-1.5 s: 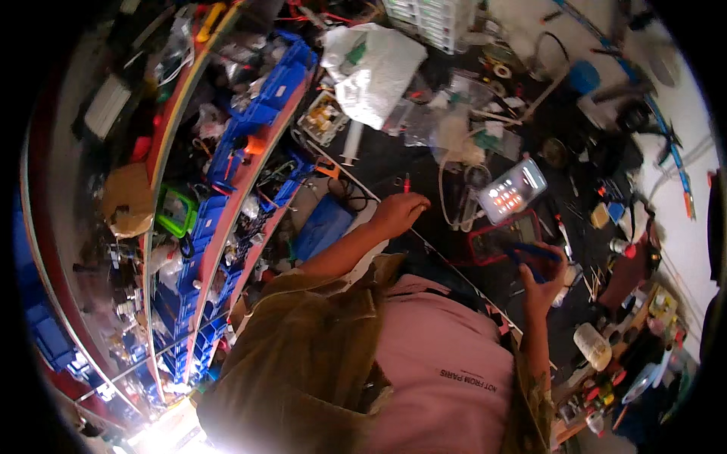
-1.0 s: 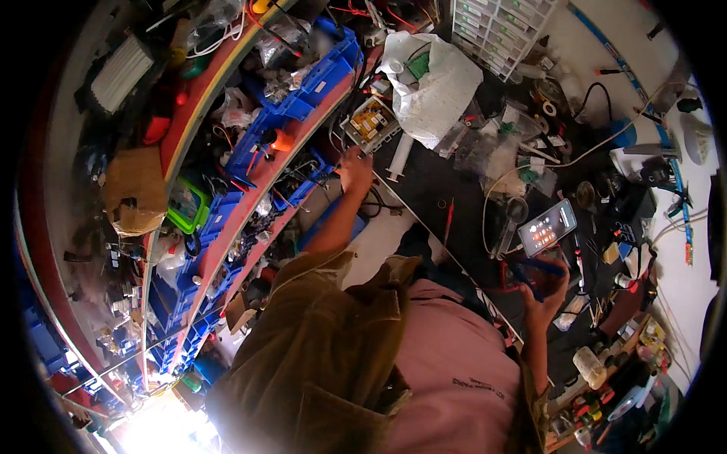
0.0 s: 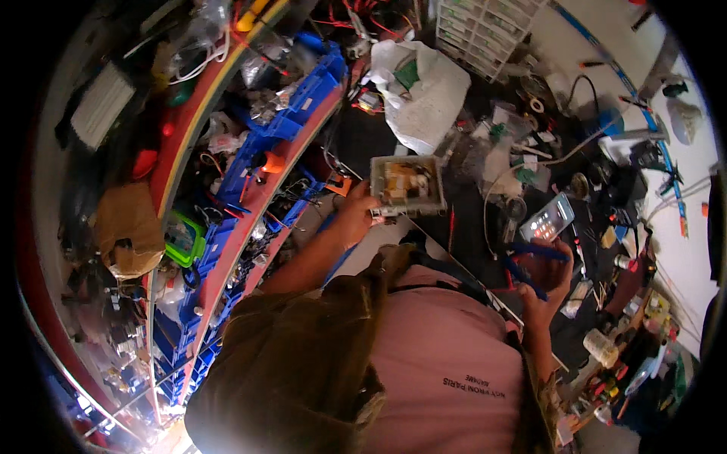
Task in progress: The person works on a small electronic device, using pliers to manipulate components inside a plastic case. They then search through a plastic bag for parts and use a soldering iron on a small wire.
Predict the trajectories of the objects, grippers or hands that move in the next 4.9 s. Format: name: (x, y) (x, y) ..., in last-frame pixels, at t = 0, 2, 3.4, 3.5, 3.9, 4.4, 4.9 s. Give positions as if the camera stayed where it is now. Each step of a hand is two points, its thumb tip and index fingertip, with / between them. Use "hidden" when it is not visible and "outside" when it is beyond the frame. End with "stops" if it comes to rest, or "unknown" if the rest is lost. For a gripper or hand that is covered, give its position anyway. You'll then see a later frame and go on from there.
blue-handled pliers: (520, 260) (564, 276) (537, 281) (541, 280) (561, 291) (562, 304) (568, 306)
grey plastic case with circuit board: (407, 185) (508, 248) (499, 260) (499, 259) (497, 262) (504, 276) (508, 275)
left hand: (376, 203)/(382, 178) (461, 251)/(486, 218) (490, 239)/(491, 233) (490, 238)/(492, 234) (487, 241)/(489, 237) (498, 252)/(499, 249) (501, 254)/(502, 250)
right hand: (521, 287)/(557, 240) (565, 305)/(602, 273) (539, 301)/(566, 277) (543, 303)/(571, 277) (549, 317)/(595, 279) (543, 324)/(590, 296) (549, 322)/(602, 307)

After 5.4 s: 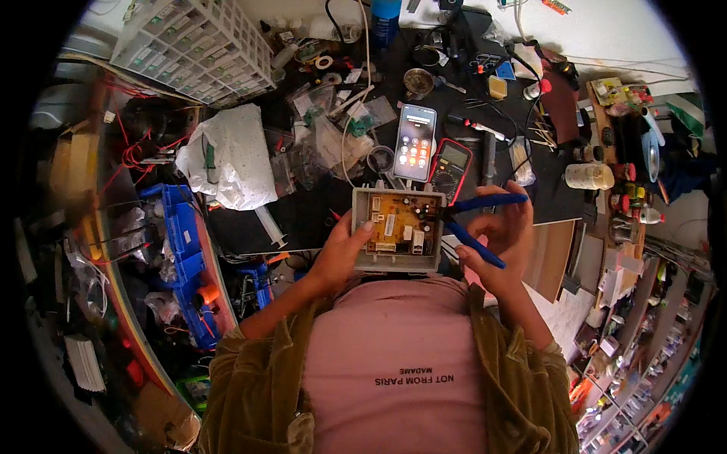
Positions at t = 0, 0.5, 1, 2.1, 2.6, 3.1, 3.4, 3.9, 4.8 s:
blue-handled pliers: (468, 219) (464, 216) (468, 213) (460, 219) (459, 219) (460, 221) (458, 221) (471, 235) (465, 240)
right hand: (459, 249)/(510, 181) (455, 244)/(506, 177) (461, 241)/(506, 178) (456, 248)/(501, 182) (453, 245)/(497, 183) (453, 253)/(500, 187) (452, 249)/(496, 190) (464, 267)/(512, 201) (458, 270)/(503, 210)

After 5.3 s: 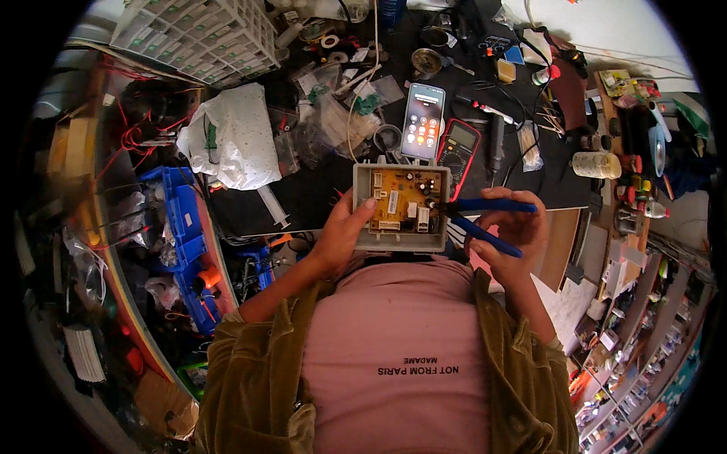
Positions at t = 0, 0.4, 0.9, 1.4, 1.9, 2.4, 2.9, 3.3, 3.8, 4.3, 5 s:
blue-handled pliers: (476, 217) (480, 215) (476, 216) (485, 217) (491, 210) (501, 233) (482, 218) (469, 215) (483, 208) (477, 197) (434, 204)
right hand: (470, 246)/(513, 190) (473, 253)/(534, 168) (473, 254)/(527, 176) (500, 216)/(527, 190) (544, 201)/(542, 183) (561, 216)/(536, 194) (526, 211)/(519, 160) (486, 243)/(518, 148) (510, 212)/(517, 156) (505, 188)/(499, 159) (454, 232)/(451, 236)

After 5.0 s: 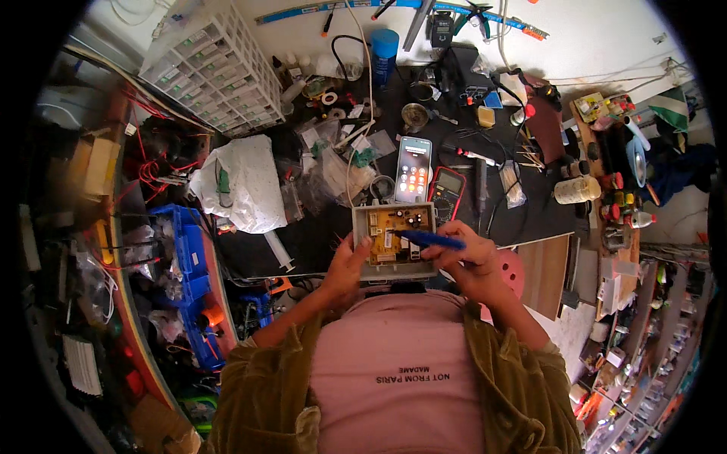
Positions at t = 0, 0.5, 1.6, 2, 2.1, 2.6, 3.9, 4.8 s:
blue-handled pliers: (425, 238) (405, 260) (397, 249) (459, 210) (463, 212) (445, 235) stops
grey plastic case with circuit board: (394, 241) (396, 238) (384, 222) (380, 225) (376, 224) (376, 226) (380, 230) (388, 234)
left hand: (368, 236)/(377, 230) (381, 248)/(384, 233) (375, 235)/(381, 224) (369, 231)/(368, 222) (365, 231)/(364, 221) (365, 232)/(363, 219) (368, 235)/(367, 223) (376, 239)/(381, 231)
right hand: (443, 261)/(440, 264) (429, 265)/(422, 260) (397, 287)/(409, 227) (480, 262)/(502, 182) (492, 251)/(504, 183) (466, 268)/(481, 204) (476, 261)/(484, 206) (477, 251)/(475, 207)

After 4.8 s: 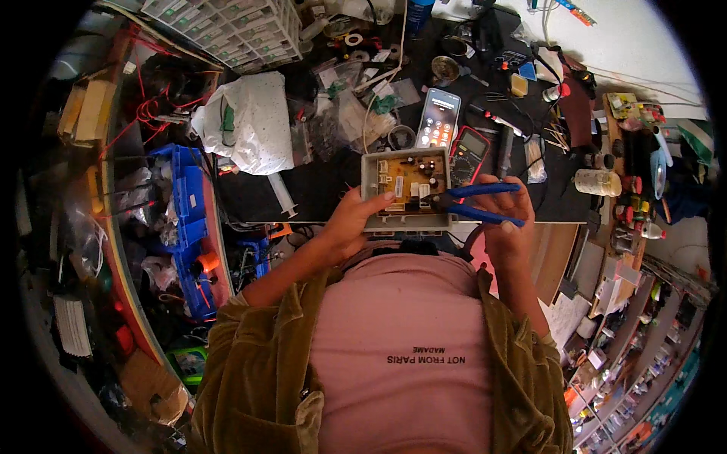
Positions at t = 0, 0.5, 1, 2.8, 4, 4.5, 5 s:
blue-handled pliers: (468, 201) (487, 210) (497, 226) (481, 216) (480, 207) (456, 202) (474, 216)
grey plastic case with circuit board: (406, 190) (418, 204) (433, 213) (321, 183) stops
white plastic bag with green boards: (245, 121) (245, 121) (245, 121) (253, 115) (258, 67) stops
clear plastic parts bags: (317, 135) (317, 135) (317, 135) (317, 135) (317, 135) (317, 135) (294, 118)
left hand: (392, 194)/(398, 185) (403, 204)/(413, 198) (417, 216)/(422, 203) (235, 136)/(232, 133) (246, 113)/(233, 101) (292, 152)/(278, 145) (272, 131)/(269, 121)
right hand: (504, 224)/(505, 176) (520, 230)/(516, 171) (545, 255)/(529, 179) (532, 218)/(499, 168) (528, 199)/(499, 166) (504, 190)/(475, 153) (523, 215)/(493, 170)

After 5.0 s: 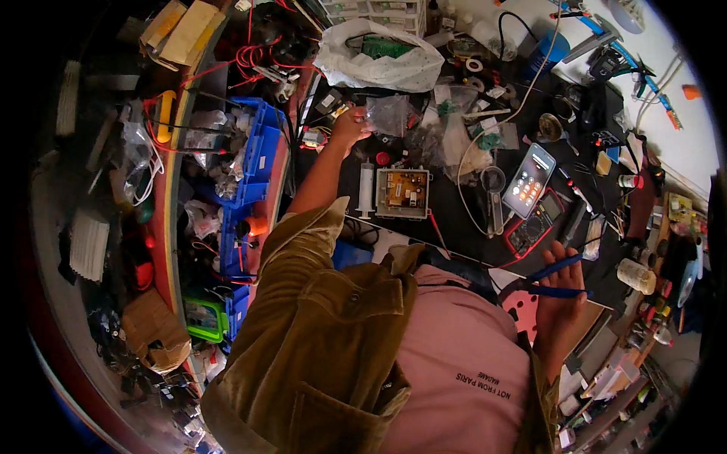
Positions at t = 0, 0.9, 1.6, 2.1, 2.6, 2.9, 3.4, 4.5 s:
clear plastic parts bags: (389, 117) (405, 118) (395, 123) (379, 121) (443, 141) (402, 132) (381, 102) (373, 104)
white charging cable: (503, 121) (503, 121) (503, 121) (503, 121) (503, 121) (425, 161) (468, 96) (468, 96)
left hand: (369, 124)/(368, 112) (394, 122)/(382, 103) (393, 122)/(379, 112) (382, 114)/(385, 109) (443, 145)/(438, 124) (401, 121)/(403, 114) (363, 95)/(352, 85) (357, 95)/(351, 86)

